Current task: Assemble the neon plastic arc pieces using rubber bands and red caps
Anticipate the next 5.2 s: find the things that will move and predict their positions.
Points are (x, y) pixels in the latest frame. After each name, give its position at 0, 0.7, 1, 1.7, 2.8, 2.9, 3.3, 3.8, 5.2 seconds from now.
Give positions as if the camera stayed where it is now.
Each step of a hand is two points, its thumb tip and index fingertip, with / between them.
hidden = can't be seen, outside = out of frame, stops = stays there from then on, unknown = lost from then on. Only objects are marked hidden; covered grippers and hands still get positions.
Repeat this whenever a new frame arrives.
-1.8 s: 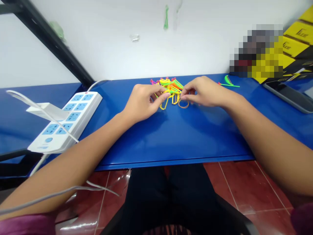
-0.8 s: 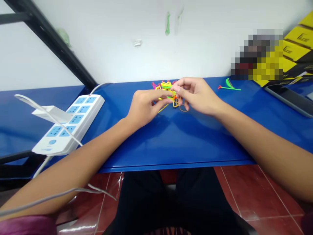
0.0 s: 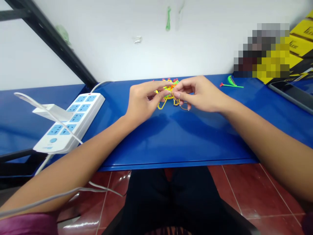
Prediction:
yellow plastic arc: (163, 101) (164, 102) (165, 100) (168, 100) (165, 99) (165, 99) (166, 97) (164, 96) (160, 88)
left hand: (172, 93)/(173, 86) (171, 92)/(172, 89) (172, 88)/(168, 89) (177, 94)/(173, 90) (171, 94)/(172, 92) (172, 96)/(173, 94) (174, 99)/(175, 88) (172, 97)/(174, 87) (163, 78)/(158, 84)
right hand: (168, 100)/(176, 101) (165, 110)/(175, 113) (166, 108)/(175, 113) (167, 92)/(179, 97) (175, 82)/(180, 87) (176, 78)/(180, 84) (171, 88)/(176, 94) (170, 91)/(174, 94) (162, 105)/(169, 111)

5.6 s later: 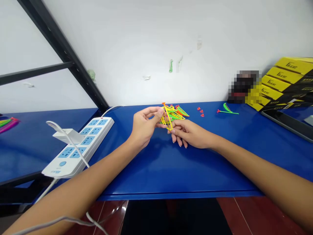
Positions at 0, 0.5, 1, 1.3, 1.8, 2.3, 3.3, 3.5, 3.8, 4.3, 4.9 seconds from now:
yellow plastic arc: (167, 118) (167, 119) (167, 117) (179, 103) (178, 112) (177, 113) hidden hidden hidden hidden hidden
blue plastic arc: hidden hidden (141, 147) (141, 147) (139, 145) (160, 140) (168, 132) (171, 125) (172, 122) stops
tan rubber band: (187, 132) (187, 132) (187, 132) (187, 132) (187, 132) (186, 130) (182, 121) (185, 117) (178, 121) (174, 123) hidden
left hand: (169, 111)/(164, 112) (169, 111)/(164, 113) (168, 108)/(165, 110) (152, 133)/(143, 132) (153, 146)/(147, 141) (176, 126)/(166, 130) (174, 128)/(173, 124) (173, 126)/(172, 125) (173, 124)/(173, 120) (171, 122)/(177, 119) (172, 122)/(174, 116)
right hand: (168, 133)/(172, 137) (169, 131)/(174, 135) (168, 127)/(175, 135) (178, 111)/(184, 119) (184, 118)/(191, 123) (181, 128)/(190, 129) (178, 117)/(179, 119) (181, 112)/(182, 114) (174, 121)/(177, 123) (171, 127)/(175, 130) (172, 118)/(175, 122)

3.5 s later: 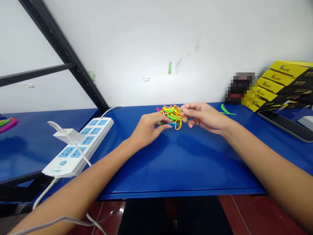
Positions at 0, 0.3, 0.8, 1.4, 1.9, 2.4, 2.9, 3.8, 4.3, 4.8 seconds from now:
blue plastic arc: (170, 125) (170, 121) (169, 121) (169, 119) (169, 119) (169, 119) (165, 116) (167, 119) (171, 130) (170, 133)
tan rubber band: (183, 116) (177, 121) (173, 123) hidden hidden hidden (167, 123) (169, 125) (171, 132) (171, 135)
left hand: (172, 126)/(171, 124) (172, 123)/(172, 120) (170, 122)/(176, 119) (170, 122)/(172, 116) (168, 120)/(173, 115) (168, 119)/(173, 116) (168, 111)/(162, 111) (169, 114)/(163, 114) (177, 123)/(171, 123) (177, 128)/(173, 127)
right hand: (179, 112)/(181, 114) (173, 120)/(176, 123) (169, 126)/(174, 130) (171, 118)/(173, 122) (170, 119)/(175, 125) (169, 123)/(174, 128) (166, 129)/(171, 134) (165, 130)/(171, 134) (197, 110)/(200, 113) (178, 112)/(179, 111)

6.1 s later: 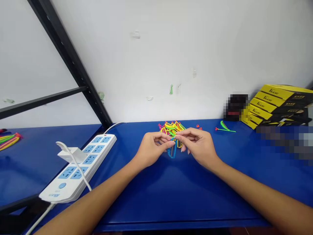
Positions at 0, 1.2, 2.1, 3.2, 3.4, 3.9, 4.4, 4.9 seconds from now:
blue plastic arc: (172, 149) (172, 148) (172, 148) (148, 148) (148, 148) (148, 148) (148, 148) hidden
small red cap: (175, 137) (174, 136) (174, 130) hidden hidden hidden hidden hidden
green plastic arc: hidden hidden hidden hidden hidden (177, 121) (183, 120) (191, 131)
yellow plastic arc: hidden hidden hidden hidden hidden hidden (180, 116) (196, 128)
left hand: (176, 143)/(172, 142) (176, 141)/(172, 141) (175, 139)/(171, 140) (161, 131)/(156, 135) (164, 134)/(158, 140) (157, 133)/(152, 137) (157, 135)/(154, 135) (166, 145)/(158, 147)
right hand: (175, 136)/(175, 137) (174, 139)/(174, 136) (174, 136)/(173, 132) (181, 135)/(180, 131) (181, 137)/(181, 136) (184, 134)/(185, 137) (190, 125)/(191, 129) (188, 122)/(196, 132)

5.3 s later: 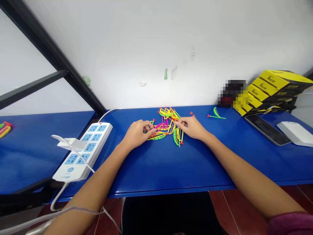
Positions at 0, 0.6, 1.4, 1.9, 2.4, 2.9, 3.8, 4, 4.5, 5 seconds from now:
green plastic arc: (157, 137) (159, 143) stops
pink plastic arc: (159, 127) (158, 128) (158, 129) (156, 128) (145, 147) (143, 150) stops
green plastic arc: hidden hidden hidden (164, 117) (164, 117) (162, 123) (159, 128) stops
left hand: (156, 130)/(153, 132) (152, 135)/(156, 131) (158, 132)/(157, 129) (157, 129)/(158, 123) (161, 131)/(155, 135) (162, 132)/(161, 126) (160, 130)/(159, 129) (160, 131)/(159, 129) (159, 130)/(158, 129) (157, 128)/(155, 131)
right hand: (174, 122)/(183, 128) (179, 127)/(176, 126) (173, 131)/(174, 125) (173, 131)/(170, 128) (175, 122)/(172, 116) (176, 123)/(174, 124) (177, 123)/(180, 125) (177, 123)/(179, 126) (181, 118)/(181, 123) (181, 120)/(181, 118)

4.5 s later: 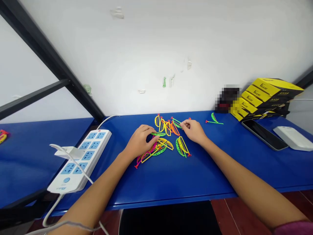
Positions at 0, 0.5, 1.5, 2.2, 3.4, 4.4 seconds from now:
blue plastic arc: hidden hidden hidden (138, 141) (144, 126) (157, 132)
orange plastic arc: (174, 129) (174, 129) (174, 122) (185, 116) (172, 123) (163, 132)
green plastic arc: (151, 135) (151, 135) (151, 135) (151, 135) (146, 132) (158, 132)
green plastic arc: (177, 123) (178, 125) (179, 131) (179, 131) (179, 131) hidden
left hand: (159, 137)/(158, 135) (157, 135)/(154, 137) (158, 135)/(159, 133) (149, 124)/(145, 126) (151, 131)/(145, 122) (164, 131)/(157, 130)
right hand: (180, 124)/(180, 128) (180, 125)/(181, 124) (176, 125)/(178, 129) (182, 116)/(182, 119) (176, 123)/(176, 125) (163, 139)/(168, 138)

